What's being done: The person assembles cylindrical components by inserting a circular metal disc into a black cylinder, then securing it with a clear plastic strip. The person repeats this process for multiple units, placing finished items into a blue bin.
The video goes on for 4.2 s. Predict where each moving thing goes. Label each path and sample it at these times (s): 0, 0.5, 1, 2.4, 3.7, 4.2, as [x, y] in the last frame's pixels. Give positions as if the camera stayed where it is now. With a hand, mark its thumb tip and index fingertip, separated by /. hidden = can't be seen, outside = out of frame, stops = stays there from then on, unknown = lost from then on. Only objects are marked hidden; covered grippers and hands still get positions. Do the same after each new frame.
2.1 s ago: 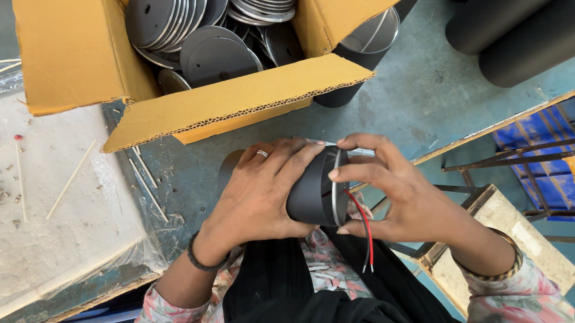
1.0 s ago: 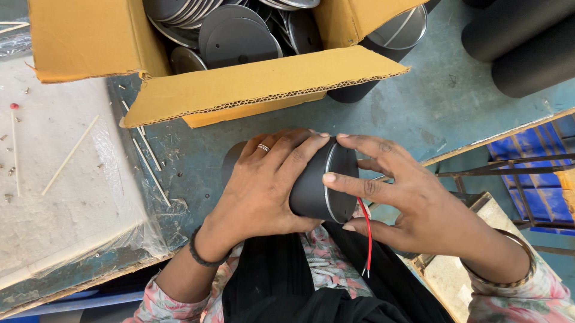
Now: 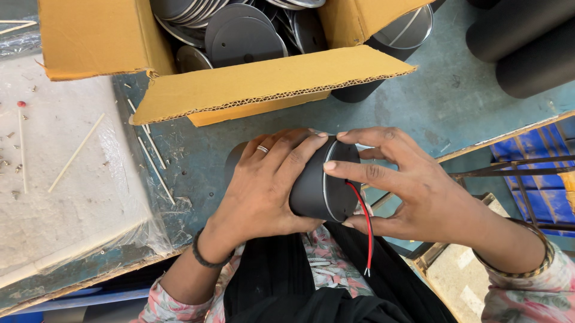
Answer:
black cylinder with wires: [294, 178] [292, 178] [291, 179] [295, 158] [297, 162] [299, 168]
dark metal disc with holes: [342, 179] [339, 180] [336, 179] [333, 159] [338, 161] [338, 174]
left hand: [318, 217]/[320, 134] [316, 218]/[316, 136] [317, 216]/[311, 138] [306, 191]/[298, 117] [333, 192]/[296, 134] [313, 202]/[305, 133]
right hand: [349, 224]/[330, 170] [345, 227]/[322, 170] [343, 227]/[323, 160] [342, 205]/[312, 149] [346, 207]/[323, 142] [352, 206]/[317, 194]

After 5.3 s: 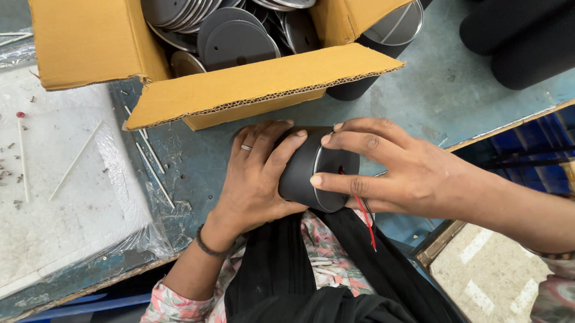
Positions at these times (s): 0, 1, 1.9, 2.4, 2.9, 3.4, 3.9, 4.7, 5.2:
black cylinder with wires: [296, 167] [295, 167] [294, 146] [277, 193] [287, 153] [289, 160] [294, 146] [288, 162] [288, 169]
dark metal disc with holes: [337, 170] [338, 167] [331, 150] [319, 201] [327, 158] [336, 154] [335, 149] [332, 162] [334, 167]
left hand: [312, 200]/[302, 132] [325, 193]/[295, 144] [296, 180]/[292, 114] [282, 235]/[273, 157] [295, 184]/[286, 116] [310, 201]/[283, 153] [297, 189]/[301, 109] [311, 207]/[288, 137] [311, 199]/[301, 131]
right hand: [353, 210]/[315, 186] [345, 213]/[324, 151] [335, 191]/[316, 133] [335, 236]/[300, 215] [336, 196]/[311, 152] [343, 195]/[322, 125] [346, 192]/[323, 136] [342, 203]/[315, 151] [343, 208]/[321, 151]

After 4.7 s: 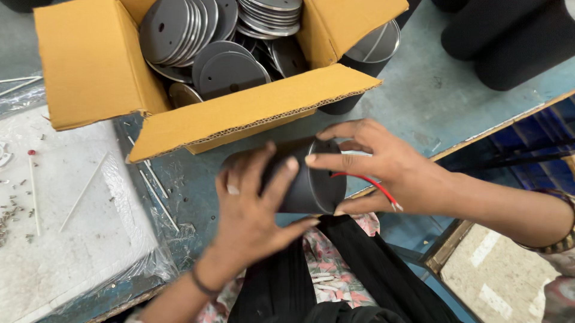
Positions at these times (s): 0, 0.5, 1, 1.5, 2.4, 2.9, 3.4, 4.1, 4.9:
black cylinder with wires: [286, 178] [287, 185] [292, 192] [290, 193] [286, 185] [290, 188] [288, 190] stops
dark metal disc with holes: [328, 175] [331, 180] [351, 186] [345, 196] [318, 182] [323, 188] [319, 191] [339, 196] [316, 189]
clear plastic strip with pins: [347, 153] [347, 153] [347, 153] [347, 153] [370, 154] [346, 151] [341, 166] [350, 178] [330, 206]
left hand: [312, 220]/[284, 154] [312, 212]/[296, 147] [328, 211]/[327, 166] [315, 231]/[318, 165] [305, 219]/[281, 154] [314, 220]/[290, 159] [310, 219]/[288, 155] [317, 227]/[313, 167] [306, 229]/[282, 166]
right hand: [342, 214]/[310, 166] [344, 220]/[317, 165] [356, 208]/[347, 150] [363, 215]/[354, 176] [379, 186]/[367, 154] [346, 179]/[342, 141] [344, 192]/[339, 154] [348, 182]/[363, 129] [329, 208]/[331, 165]

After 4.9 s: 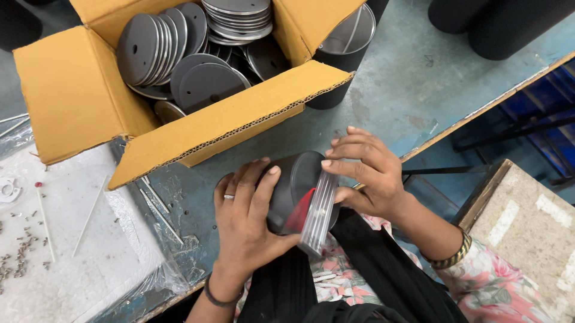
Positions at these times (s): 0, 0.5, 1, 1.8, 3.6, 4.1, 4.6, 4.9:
black cylinder with wires: [282, 194] [281, 198] [281, 196] [283, 198] outside outside hidden hidden
dark metal disc with holes: [313, 187] [328, 192] [310, 195] [328, 199] hidden hidden hidden hidden
clear plastic strip with pins: [322, 205] [346, 203] [331, 213] [342, 184] hidden hidden [325, 149] [300, 164]
left hand: [309, 228]/[274, 168] [323, 222]/[300, 173] [301, 230]/[280, 169] [314, 228]/[299, 173] outside outside outside [92, 278]/outside
right hand: [327, 205]/[324, 162] [344, 192]/[346, 144] [333, 215]/[335, 189] [335, 189]/[344, 130] unknown

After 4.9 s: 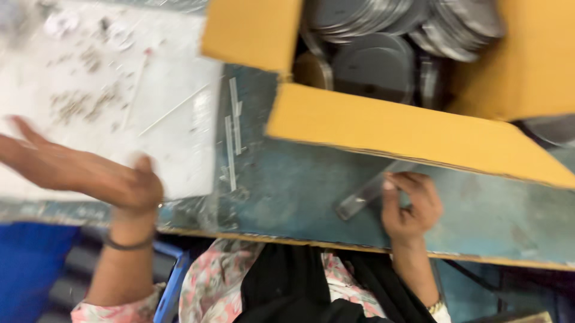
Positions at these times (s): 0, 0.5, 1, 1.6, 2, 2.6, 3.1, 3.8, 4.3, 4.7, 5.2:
clear plastic strip with pins: [373, 190] [414, 196] stops
black cylinder with wires: outside outside outside outside [490, 188] [503, 198] [309, 220] [326, 237] stops
dark metal disc with holes: [466, 4] [466, 4] [466, 4] [466, 4] [466, 4] [466, 4] [466, 4] [456, 6] [521, 193] [382, 204] [358, 210]
left hand: [139, 162]/[21, 162] [330, 208]/[333, 181] [320, 183]/[324, 160] [336, 191]/[340, 172] [340, 205]/[346, 187] [483, 245]/[495, 197] [293, 258]/[274, 226] [330, 182]/[345, 158] [344, 204]/[349, 196] [342, 213]/[336, 210] [334, 204]/[331, 200]
right hand: [390, 178]/[392, 175] [399, 192]/[411, 187] outside outside [541, 243]/outside [557, 241]/outside [561, 180]/outside [425, 28]/outside outside/[492, 91] [452, 276]/[396, 165] [408, 293]/[364, 209]

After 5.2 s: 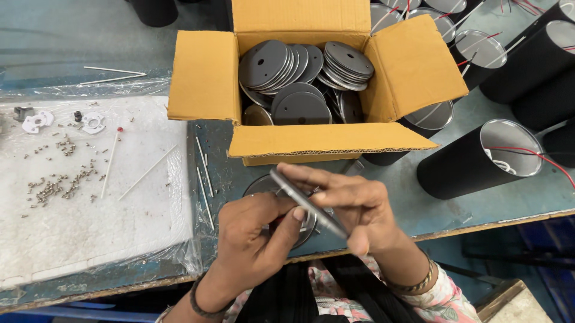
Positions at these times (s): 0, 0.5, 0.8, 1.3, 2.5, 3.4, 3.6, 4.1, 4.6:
black cylinder with wires: [279, 211] [279, 211] [260, 214] [274, 224] [286, 202] [283, 205] [280, 210] [281, 210] [291, 194]
dark metal disc with holes: [309, 203] [258, 195] [254, 199] [280, 210] [315, 207] [310, 211] [310, 213] [319, 213] [328, 191]
left hand: [298, 212]/[295, 210] [229, 214]/[226, 178] [245, 241]/[240, 192] [308, 257]/[268, 179] [315, 230]/[290, 174] [309, 226]/[282, 185] [310, 236]/[281, 196] [297, 236]/[287, 170] [312, 222]/[287, 169]
right hand: [364, 258]/[315, 203] [297, 252]/[273, 179] [258, 243]/[237, 215] [283, 240]/[249, 210] [295, 235]/[295, 193] [289, 234]/[293, 193] [292, 242]/[293, 203] [303, 237]/[299, 205] [314, 211]/[314, 179]

